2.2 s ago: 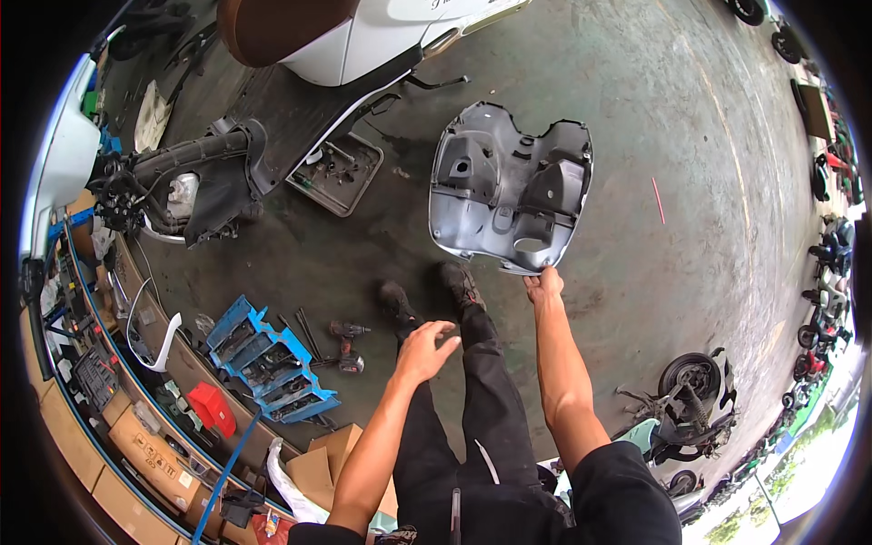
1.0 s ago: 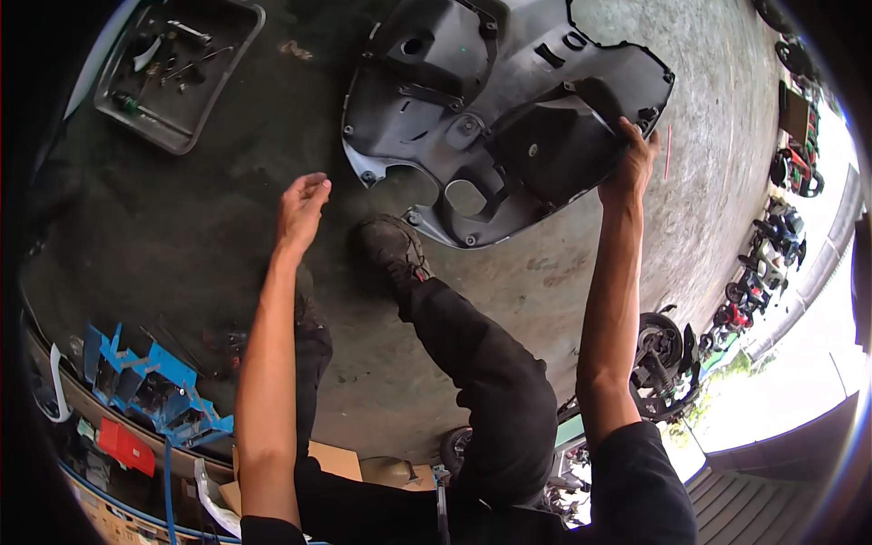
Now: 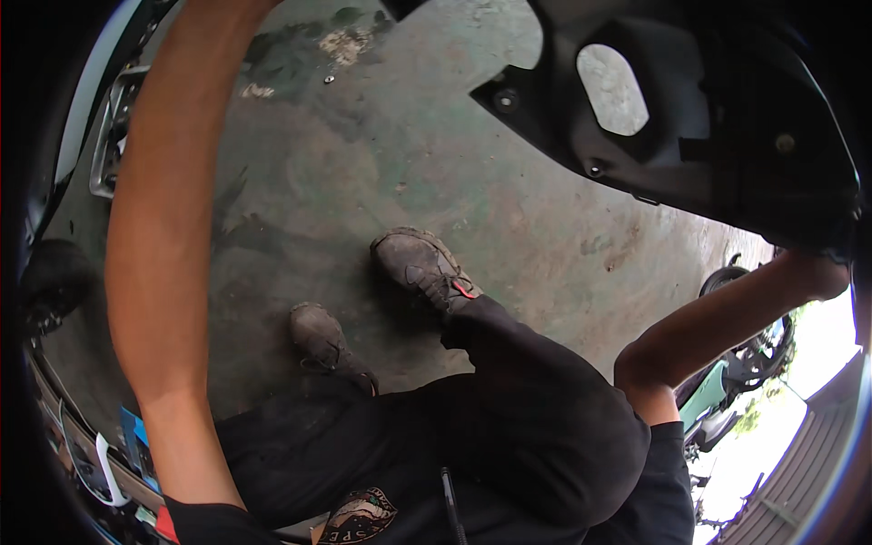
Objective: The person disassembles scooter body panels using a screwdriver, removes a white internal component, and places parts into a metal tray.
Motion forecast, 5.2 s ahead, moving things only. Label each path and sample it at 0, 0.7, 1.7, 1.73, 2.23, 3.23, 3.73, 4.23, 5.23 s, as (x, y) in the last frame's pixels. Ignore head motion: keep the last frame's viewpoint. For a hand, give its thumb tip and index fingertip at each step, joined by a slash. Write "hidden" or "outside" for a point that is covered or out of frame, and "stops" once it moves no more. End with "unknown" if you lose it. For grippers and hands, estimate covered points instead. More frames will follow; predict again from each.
black plastic scooter inner panel: (681, 109) (432, 36) (432, 36) (432, 36) (446, 49) (449, 69) (434, 60) (438, 42) (462, 69)
metal parts tray: (112, 136) (112, 136) (194, 259) (196, 256) (201, 251) stops
green and black screwdriver: (165, 274) (165, 274) (165, 274) (165, 274) (165, 274) (165, 274) (165, 274) (173, 259) (355, 38)
thin L-shaped metal wrench: hidden (241, 286) (241, 286) (241, 286) (242, 283) (225, 232) (216, 270) (219, 263) (219, 263)
right hand: (837, 217)/(835, 195) (514, 217)/(495, 202) (415, 64)/(425, 33) (427, 70)/(439, 41) (456, 182)/(471, 166) (464, 200)/(468, 194) (430, 169)/(429, 158) (330, 163)/(327, 150) outside/(339, 33)

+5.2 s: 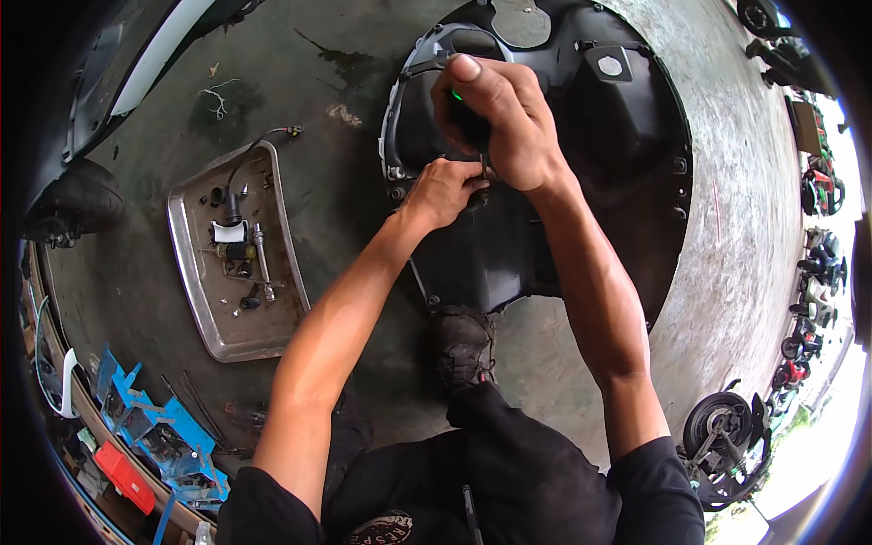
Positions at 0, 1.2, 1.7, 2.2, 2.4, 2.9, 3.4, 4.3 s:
black plastic scooter inner panel: (545, 170) (533, 166) (533, 164) (531, 159) (529, 158) (538, 159) (539, 155) (542, 153)
green and black screwdriver: (467, 120) (343, 198) (344, 222) (384, 208) (375, 204) (365, 196) (361, 183) (362, 201)
left hand: (485, 179)/(490, 171) (480, 190)/(482, 174) (482, 188)/(479, 177) (476, 186)/(474, 170) (471, 187)/(469, 171) (476, 185)/(474, 169) stops
right hand: (445, 56)/(462, 123) (286, 200)/(326, 186) (320, 212)/(336, 193) (411, 176)/(409, 186) (406, 206)/(404, 186) (380, 183)/(402, 191) (376, 199)/(385, 149) (381, 195)/(373, 186)

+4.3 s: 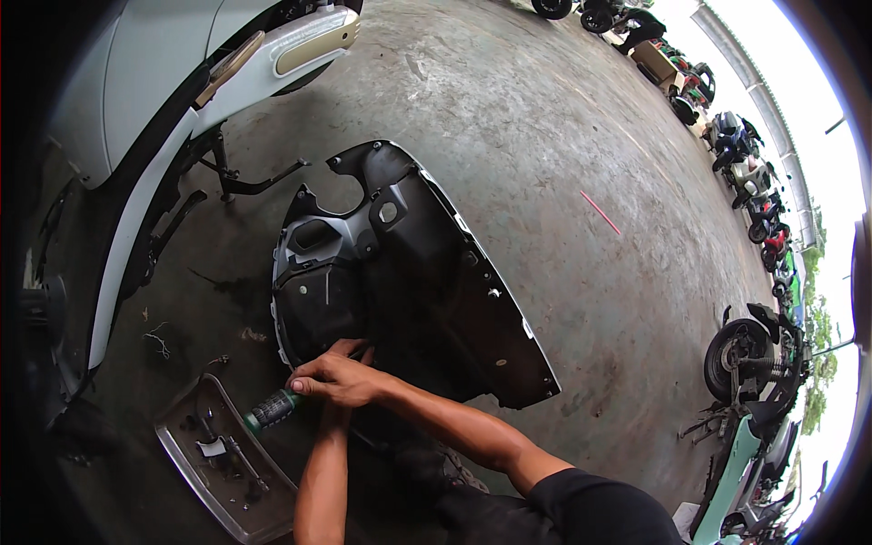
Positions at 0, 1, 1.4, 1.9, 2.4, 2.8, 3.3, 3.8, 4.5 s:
green and black screwdriver: (286, 402) (288, 401) (286, 398) (289, 400) (288, 397) (286, 401) (291, 404) (292, 405) (314, 387)
right hand: (292, 396)/(290, 388) (297, 391)/(307, 392) (301, 398)/(311, 393) (302, 410)/(302, 383) (295, 394)/(286, 381) (296, 402)/(292, 382) (297, 393)/(305, 389) (298, 383)/(319, 388) (331, 384)/(329, 370)

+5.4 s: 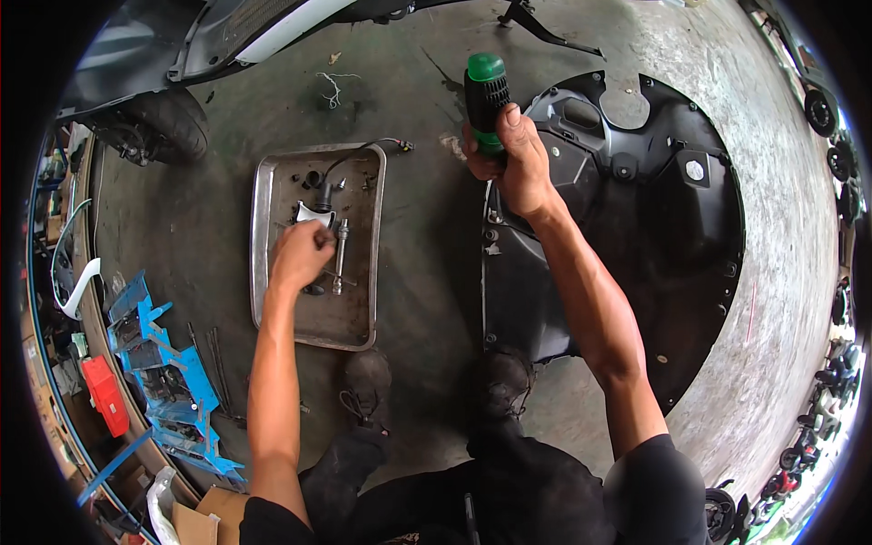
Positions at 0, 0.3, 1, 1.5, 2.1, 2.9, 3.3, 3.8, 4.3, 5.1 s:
green and black screwdriver: (488, 120) (458, 123) (458, 136) (446, 143) (438, 143) (401, 205) (385, 213) (373, 216) (387, 217) (351, 236)
left hand: (329, 247)/(327, 238) (337, 268)/(330, 253) (480, 232)/(484, 207) (477, 229)/(482, 215) (472, 230)/(479, 212) (468, 217)/(469, 213) (470, 211)/(472, 205) (464, 210)/(467, 208) (469, 219)/(469, 211) (461, 214)/(457, 201)
right hand: (514, 101)/(473, 149) (479, 109)/(455, 159) (484, 133)/(454, 168) (467, 141)/(446, 176) (450, 140)/(442, 175) (314, 233)/(312, 173) (295, 244)/(308, 222) (302, 252)/(296, 230) (311, 244)/(301, 223) (379, 262)/(387, 211)

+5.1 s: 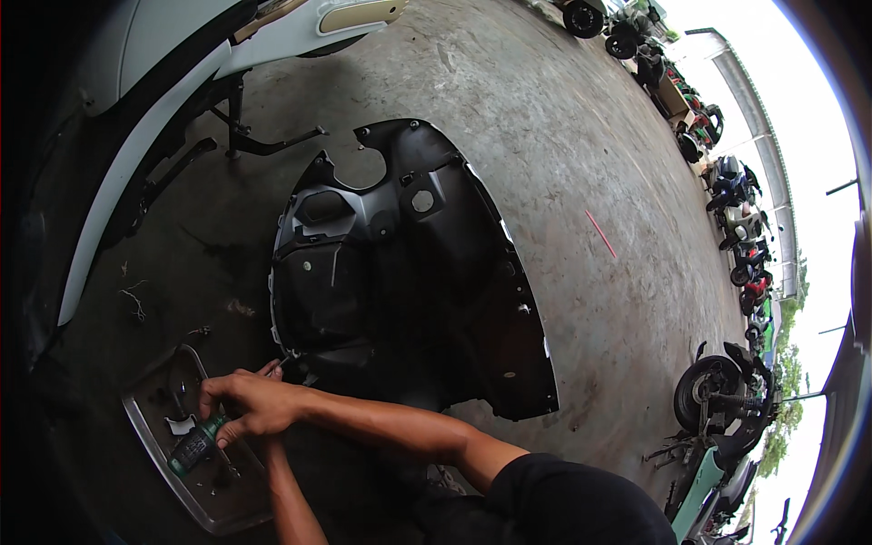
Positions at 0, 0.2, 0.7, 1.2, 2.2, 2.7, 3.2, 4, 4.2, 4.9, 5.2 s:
green and black screwdriver: (206, 436) (200, 429) (195, 427) (197, 438) (191, 428) (204, 418) (209, 419) (204, 419) (206, 423) (199, 427) (203, 445)
left hand: (276, 359)/(268, 349) (275, 357)/(267, 347) (284, 355)/(275, 345) (286, 358)/(277, 348) (290, 354)/(280, 350) (295, 353)/(284, 350) stops
right hand: (227, 453)/(208, 410) (222, 445)/(204, 399) (211, 430)/(197, 404) (207, 429)/(206, 414) (199, 410)/(216, 409) (203, 424)/(218, 404) (203, 399)/(234, 403) (231, 422)/(226, 395) (241, 407)/(236, 396) (216, 430)/(205, 404) (207, 438)/(214, 417)

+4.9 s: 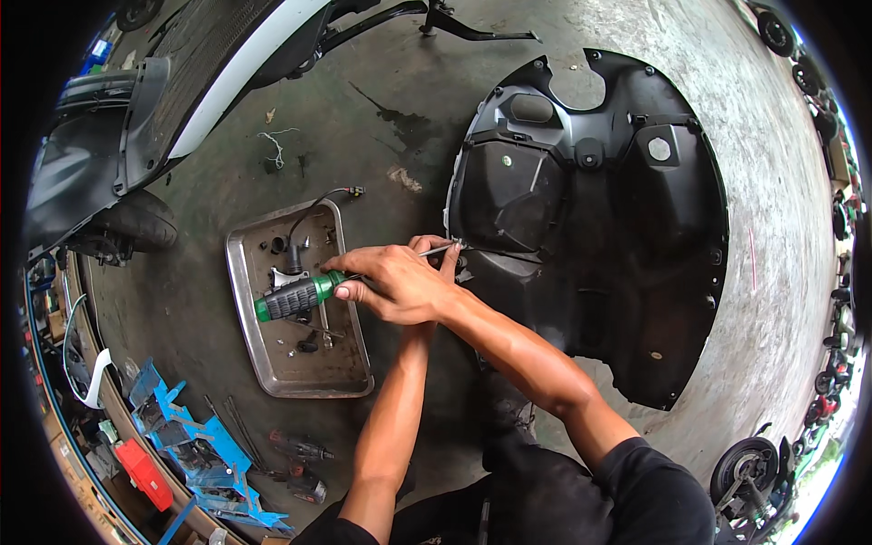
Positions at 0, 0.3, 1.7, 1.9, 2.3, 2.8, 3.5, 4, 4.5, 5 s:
green and black screwdriver: (313, 290) (308, 310) (313, 294) (311, 290) (316, 299) (310, 268) (571, 74) (553, 76) (554, 85) (529, 109)
left hand: (456, 246)/(446, 242) (453, 248)/(442, 240) (446, 252)/(439, 237) (450, 251)/(440, 235) (451, 250)/(444, 238) (438, 250)/(434, 241) (304, 302)/(299, 287) (312, 293)/(303, 279) (314, 290)/(306, 275) (319, 276)/(314, 261)
right hand: (338, 300)/(334, 268) (324, 307)/(337, 285) (330, 290)/(351, 278) (339, 291)/(361, 284) (359, 300)/(369, 279) (352, 300)/(337, 248) (594, 76)/(559, 91) (576, 79)/(548, 104) (574, 86)/(547, 108) (543, 106)/(529, 134)

